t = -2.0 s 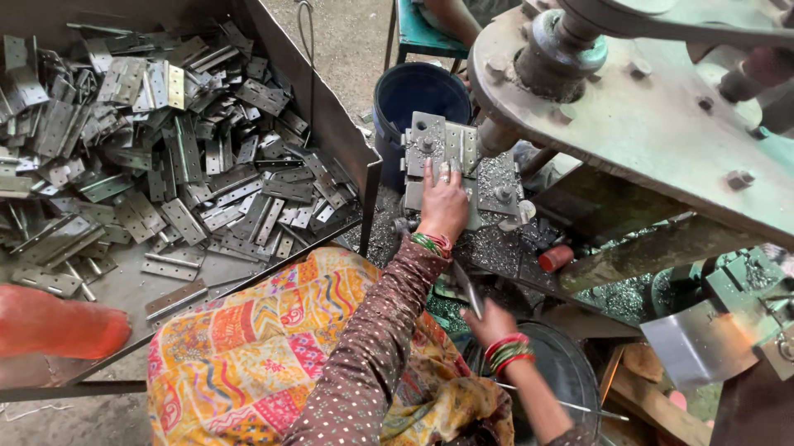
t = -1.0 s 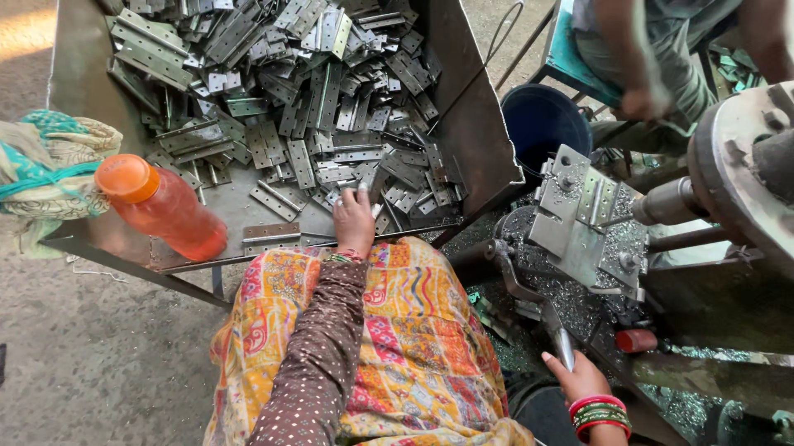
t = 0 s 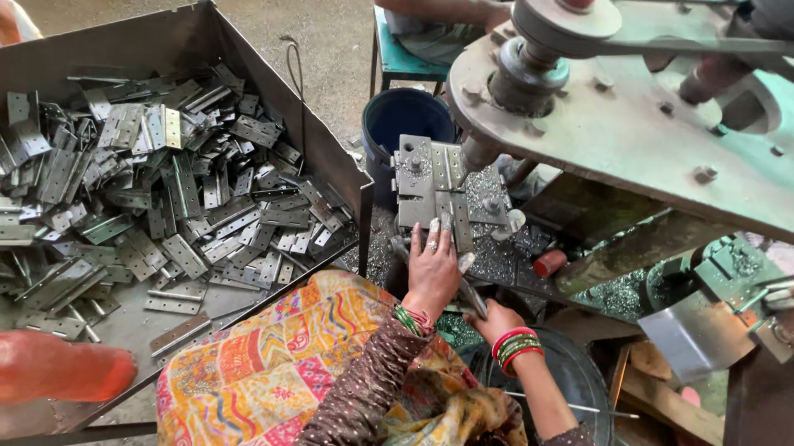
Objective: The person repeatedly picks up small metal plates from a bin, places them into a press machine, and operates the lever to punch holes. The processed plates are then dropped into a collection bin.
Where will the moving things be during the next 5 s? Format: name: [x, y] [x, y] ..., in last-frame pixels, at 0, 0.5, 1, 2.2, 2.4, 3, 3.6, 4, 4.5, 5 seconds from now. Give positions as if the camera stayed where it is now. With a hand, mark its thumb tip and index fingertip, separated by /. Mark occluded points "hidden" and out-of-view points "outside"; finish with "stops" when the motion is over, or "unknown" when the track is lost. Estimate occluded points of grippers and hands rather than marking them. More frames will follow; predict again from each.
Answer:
metal press lever handle: [473, 296] [469, 303] [463, 316] [465, 311] [473, 296] [472, 294] [475, 295] [475, 296] [467, 307] [469, 299]
steel hinge plate with holes: [453, 221] [456, 196] [450, 204] [450, 165] [450, 166] [448, 184] [455, 195] [431, 202] [453, 199] [449, 183]
left hand: [460, 255]/[447, 234] [454, 225]/[448, 215] [449, 230]/[443, 217] [446, 213]/[441, 207] [451, 212]/[441, 216] [458, 215]/[444, 216] [472, 208]/[468, 204] [444, 230]/[418, 209] [451, 225]/[445, 209] [452, 208]/[447, 192]

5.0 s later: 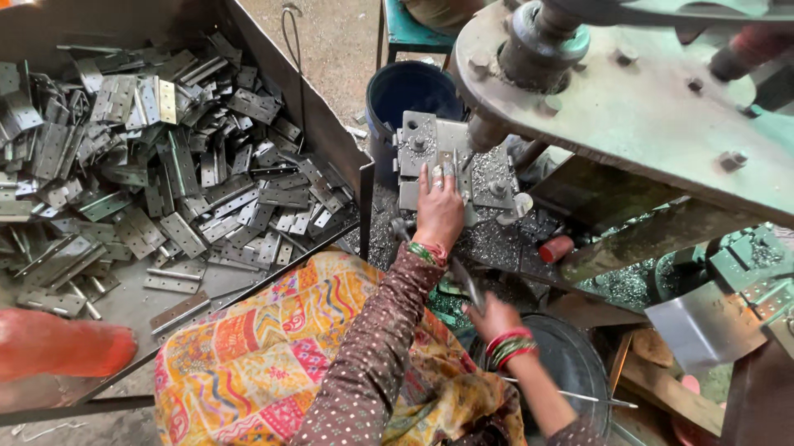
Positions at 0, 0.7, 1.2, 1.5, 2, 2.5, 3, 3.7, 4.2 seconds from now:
metal press lever handle: [471, 289] [465, 307] [472, 299] [478, 290] [484, 281] [484, 286] [475, 287] [472, 288] [470, 292]
steel hinge plate with holes: [453, 170] [453, 165] [459, 146] [451, 145] stops
steel hinge plate with holes: [287, 197] [287, 197] [287, 197] [287, 197] [281, 197] [321, 199] [455, 207] [454, 190] [456, 186]
left hand: [455, 196]/[450, 180] [452, 202]/[445, 198] [456, 196]/[450, 194] [385, 219]/[376, 207] [298, 232]/[292, 221] [289, 200]/[276, 201] [459, 239]/[446, 211] [459, 213]/[447, 201] [453, 213]/[449, 206]
right hand: [465, 310]/[485, 310] [458, 323]/[474, 323] [463, 315]/[480, 314] [469, 306]/[488, 301] [473, 299]/[496, 294] [474, 306]/[496, 305] [465, 308]/[488, 307] stops

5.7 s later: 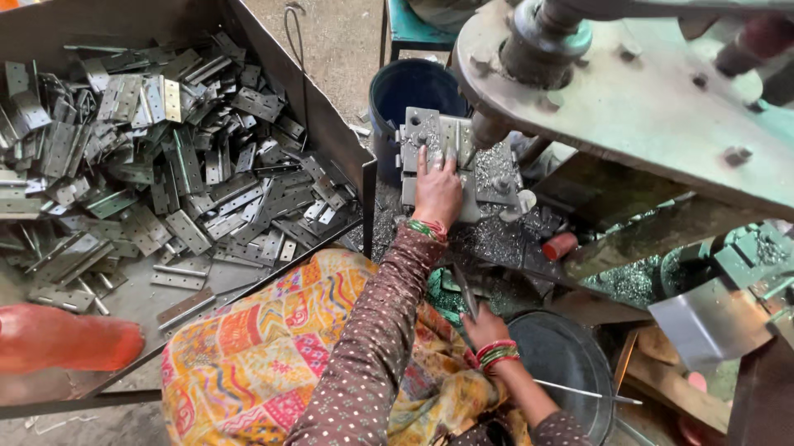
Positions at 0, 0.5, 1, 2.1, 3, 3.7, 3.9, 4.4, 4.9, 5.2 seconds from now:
metal press lever handle: [468, 296] [477, 284] [475, 288] [472, 285] [464, 302] [472, 282] [466, 301] [480, 282] stops
steel hinge plate with holes: [455, 144] [463, 221] [446, 190] [454, 187] [453, 175] [451, 145] stops
left hand: [453, 191]/[450, 193] [458, 240]/[458, 228] [463, 211]/[457, 188] [449, 216]/[444, 203] [449, 213]/[445, 206] [452, 194]/[444, 196] [455, 191]/[449, 190] [293, 240]/[268, 235] [265, 250]/[258, 247] [261, 242]/[261, 239]
right hand: [458, 318]/[474, 319] [468, 302]/[490, 303] [466, 304]/[489, 304] [464, 308]/[484, 310] [457, 320]/[472, 319] [466, 305]/[486, 303] [461, 313]/[478, 314] [473, 301]/[494, 299] stops

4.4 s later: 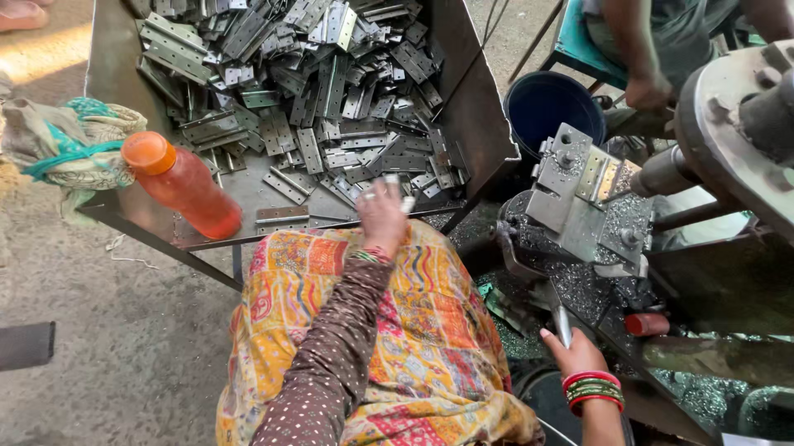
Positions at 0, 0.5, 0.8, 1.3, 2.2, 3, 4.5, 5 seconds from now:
metal press lever handle: [560, 320] [564, 325] [564, 321] [551, 325] [555, 316] [524, 330] [539, 326] [551, 319]
steel hinge plate with holes: hidden [378, 193] [385, 183] [569, 224] [587, 219] [586, 218] [602, 185] [585, 220]
left hand: [410, 199]/[390, 185] [371, 197]/[366, 191] [376, 188]/[375, 185] [548, 232]/[543, 224] [571, 241]/[572, 225] [569, 248]/[571, 233] [581, 222]/[574, 215] [566, 259]/[562, 252]
right hand: [546, 334]/[565, 342] [548, 333]/[563, 344] [549, 331]/[566, 341] [536, 335]/[553, 346] [541, 332]/[562, 340] [514, 344]/[526, 350] [526, 341]/[542, 350] [540, 330]/[556, 343]

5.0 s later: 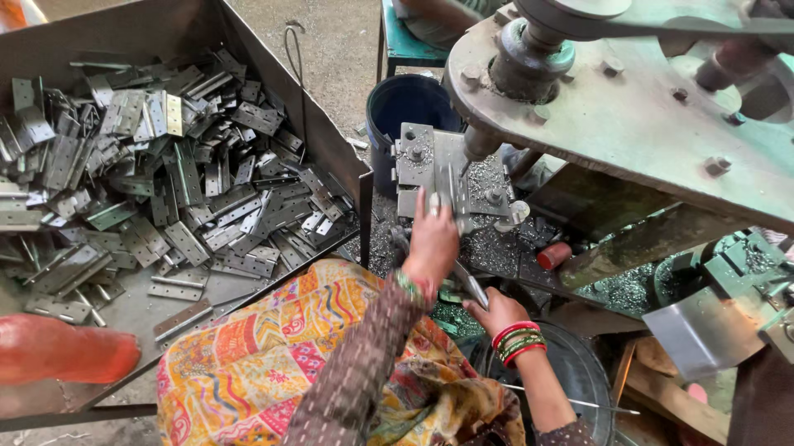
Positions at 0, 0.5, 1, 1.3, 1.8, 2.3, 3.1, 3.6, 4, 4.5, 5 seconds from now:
metal press lever handle: [474, 287] [478, 288] [475, 287] [474, 287] [472, 283] [478, 293] [469, 304] [468, 300] [486, 293] [484, 285] [490, 286]
steel hinge plate with holes: [452, 192] [457, 192] [424, 196] [453, 189] [455, 180] [455, 172] [450, 158] stops
left hand: [452, 233]/[448, 228] [478, 210]/[473, 208] [451, 229]/[438, 204] [451, 219]/[446, 200] [452, 211]/[448, 202] [453, 210]/[450, 207] [447, 207]/[443, 204] [451, 197]/[446, 196] [410, 222]/[406, 206] [266, 251]/[239, 234] [248, 258]/[222, 238]

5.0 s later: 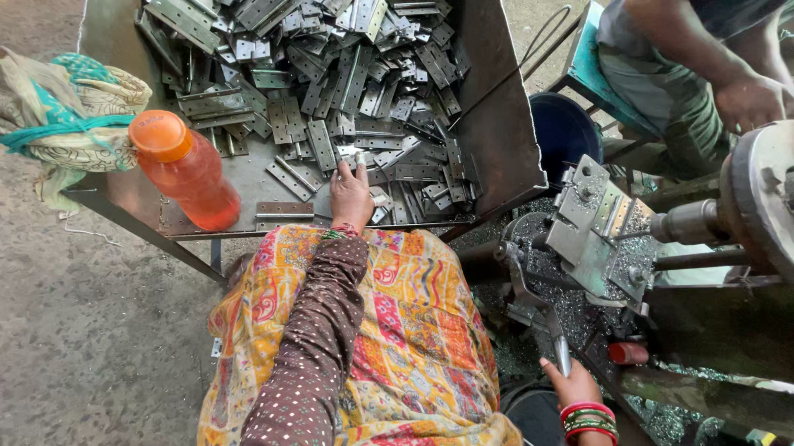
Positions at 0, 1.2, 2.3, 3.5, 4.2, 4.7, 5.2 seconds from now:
metal press lever handle: [560, 348] [541, 336] [544, 345] [538, 340] [516, 351] stops
steel hinge plate with holes: [365, 181] [412, 160] [588, 258] [596, 251] [599, 241] [607, 227] [611, 220]
left hand: [362, 185]/[355, 153] [382, 192]/[395, 175] [584, 286]/[607, 272] [581, 272]/[584, 251] [586, 261]/[583, 247] [586, 255]/[575, 249] [595, 250]/[580, 242]
right hand: [543, 358]/[555, 371] [527, 351]/[541, 362] [528, 355]/[546, 368] [523, 355]/[536, 366] [505, 361]/[518, 368] stops

